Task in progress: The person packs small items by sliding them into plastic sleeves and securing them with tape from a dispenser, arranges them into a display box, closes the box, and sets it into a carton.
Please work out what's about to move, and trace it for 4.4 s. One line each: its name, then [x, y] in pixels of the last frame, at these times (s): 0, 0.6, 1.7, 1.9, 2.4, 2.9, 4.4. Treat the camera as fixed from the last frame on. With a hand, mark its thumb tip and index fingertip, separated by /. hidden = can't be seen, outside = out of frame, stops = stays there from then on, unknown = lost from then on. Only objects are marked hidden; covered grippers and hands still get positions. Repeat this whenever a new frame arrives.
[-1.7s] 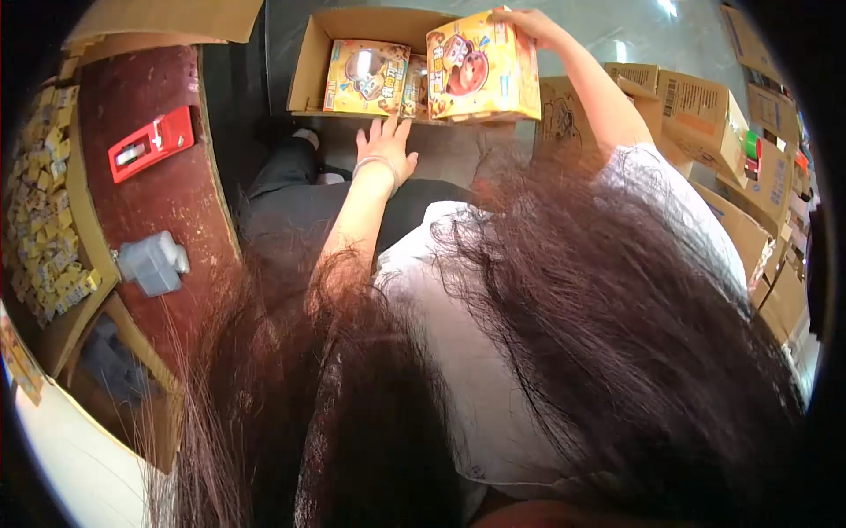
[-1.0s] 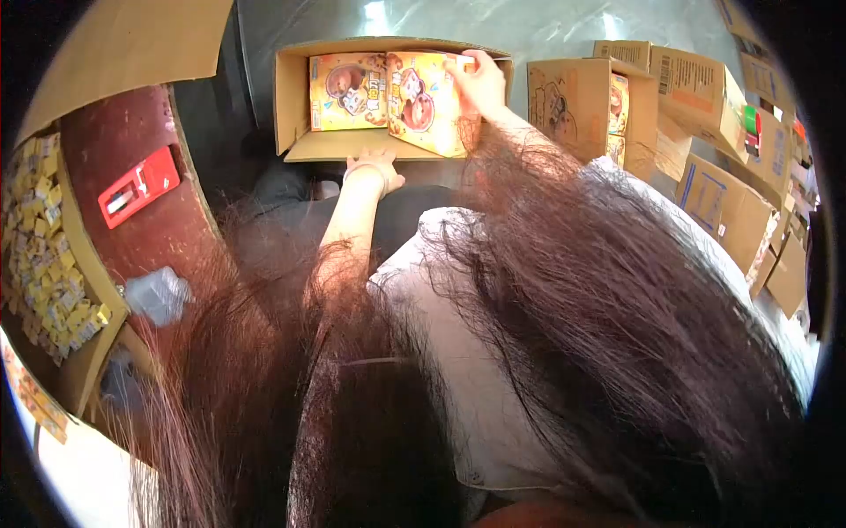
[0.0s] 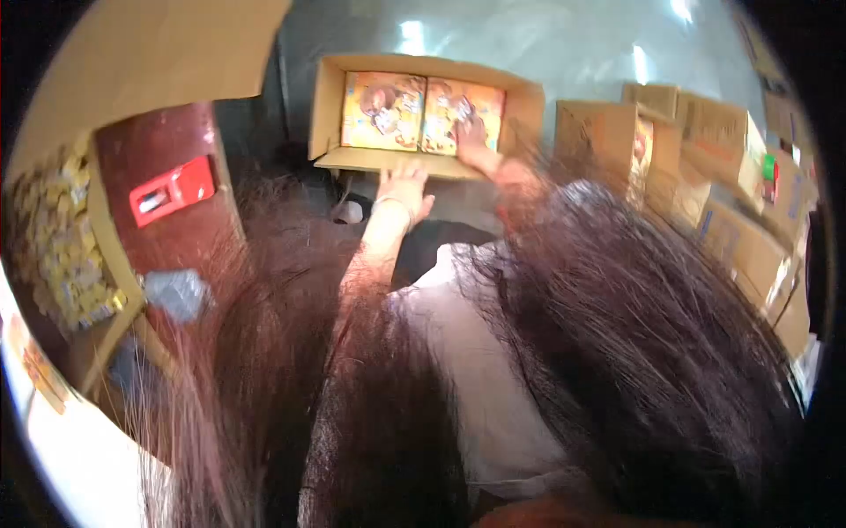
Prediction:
open display box with white interior: hidden hidden [63, 442] [149, 490] [217, 397] [247, 370] [214, 374]
left hand: [424, 203]/[418, 165] [269, 410]/[262, 409] [271, 375]/[255, 378] [260, 446]/[244, 444] [263, 409]/[244, 413] [242, 420]/[238, 401] [283, 420]/[264, 385]
right hand: [450, 128]/[457, 126] [435, 120]/[434, 118] unknown

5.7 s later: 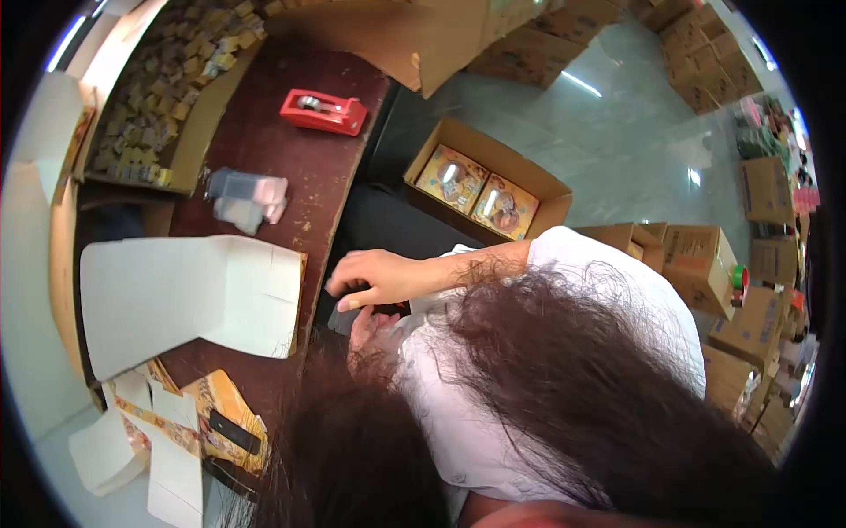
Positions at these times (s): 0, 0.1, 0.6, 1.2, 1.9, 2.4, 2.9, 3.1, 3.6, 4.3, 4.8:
clear plastic sleeve: [349, 314] [367, 336] [355, 320] [278, 273] hidden hidden hidden [242, 204] [291, 277] [276, 283] [264, 298]
small yellow-orange printed box: hidden hidden hidden hidden hidden [269, 93] [269, 93] [255, 134] [273, 248] [284, 233] [287, 259]
left hand: [352, 322]/[354, 299] [354, 329]/[357, 306] [367, 314]/[355, 296] [287, 287]/[257, 273] [219, 263]/[229, 251] [217, 235]/[229, 226] unknown
right hand: [352, 321]/[346, 315] [345, 324]/[341, 320] [332, 307]/[321, 307] [287, 278]/[260, 237] outside outside unknown

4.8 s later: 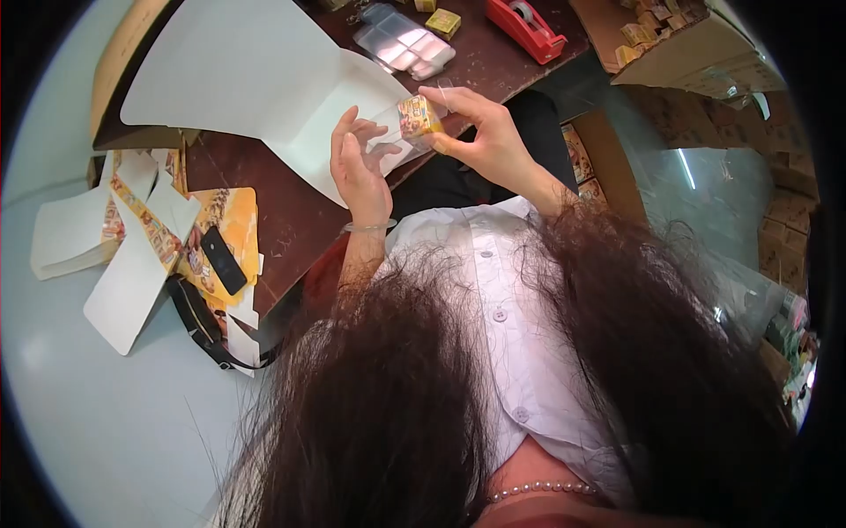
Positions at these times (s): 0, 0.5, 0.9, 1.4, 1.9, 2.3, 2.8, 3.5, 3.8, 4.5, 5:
clear plastic sleeve: [400, 132] [417, 136] [386, 156] [363, 114] [358, 109] [493, 125] [471, 113] [477, 104] [475, 106] [475, 97] [482, 117]
small yellow-orange printed box: [418, 117] [385, 151] [385, 186] [363, 140] [358, 130] [487, 142] [461, 124] hidden hidden hidden hidden
small yellow and white box: hidden hidden hidden hidden outside [483, 48] [478, 71] [471, 105] [474, 106] [474, 94] [481, 116]
left hand: [344, 135]/[353, 108] [357, 141]/[363, 107] [385, 169]/[384, 124] [362, 116]/[340, 103] [357, 124]/[334, 106] [495, 144]/[480, 108] [479, 130]/[458, 104] [480, 121]/[462, 90] [481, 123]/[463, 88] [478, 95]/[478, 82] [495, 130]/[480, 98]
right hand: [431, 141]/[420, 90] [445, 175]/[392, 140] [405, 119]/[383, 122] outside outside [486, 44]/[469, 38] [474, 89]/[489, 54] [493, 76]/[480, 63] [486, 84]/[472, 82] [501, 111]/[495, 88] [484, 102]/[475, 93]

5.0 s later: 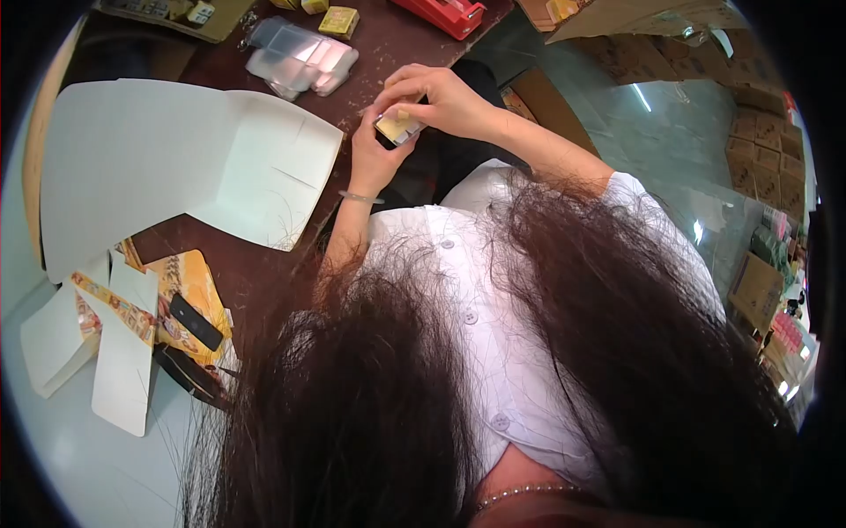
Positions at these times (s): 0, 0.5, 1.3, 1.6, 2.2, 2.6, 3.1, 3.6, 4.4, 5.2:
open display box with white interior: [202, 158] [202, 158] [202, 158] [202, 158] [202, 158] [202, 158] [202, 158] [202, 158] [188, 163] [190, 173]
clear plastic sleeve: [398, 127] [393, 123] [439, 49] [451, 33] [437, 45] [454, 39] [443, 33] [444, 32] [206, 200] [210, 199]
small yellow and white box: [397, 127] [391, 123] [438, 49] [450, 33] [436, 43] [452, 39] [443, 33] [444, 32] [205, 202] [210, 199]
left hand: [417, 134]/[393, 102] [415, 132]/[390, 97] [449, 49]/[442, 30] [460, 30]/[452, 17] [438, 32]/[443, 23] [421, 30]/[416, 17] [453, 24]/[452, 13] [444, 22]/[446, 11] [315, 214]/[311, 203] [329, 122]/[338, 62]
right hand: [394, 114]/[382, 107] [386, 108]/[390, 91] [467, 10]/[468, 1] [480, 1]/outside [455, 48]/[457, 35] [449, 59]/[451, 13] [476, 11]/[477, 10] [455, 43]/[458, 31] [224, 192]/[201, 189] [338, 87]/[347, 64]

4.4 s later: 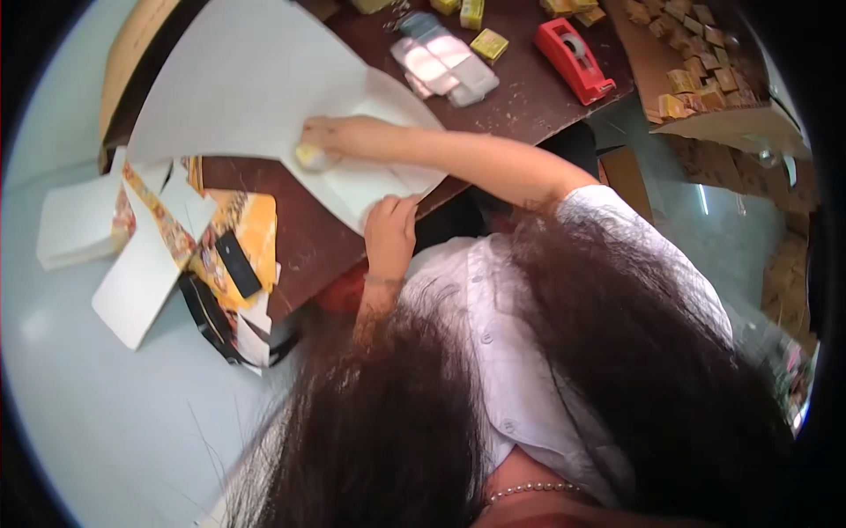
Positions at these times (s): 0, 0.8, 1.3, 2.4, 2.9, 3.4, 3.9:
clear plastic sleeve: hidden [470, 122] [510, 185] [485, 229] [498, 190] [500, 181] [504, 143]
left hand: [416, 210]/[417, 199] [481, 138]/[498, 89] [506, 191]/[521, 165] [481, 224]/[503, 214] [516, 188]/[498, 138] [523, 191]/[501, 135] [490, 136]/[471, 101]
right hand: [335, 155]/[314, 142] [491, 111]/[504, 93] [533, 167]/[524, 150] [495, 216]/[487, 201] [524, 177]/[510, 157] [518, 178]/[513, 163] [519, 127]/[502, 82]

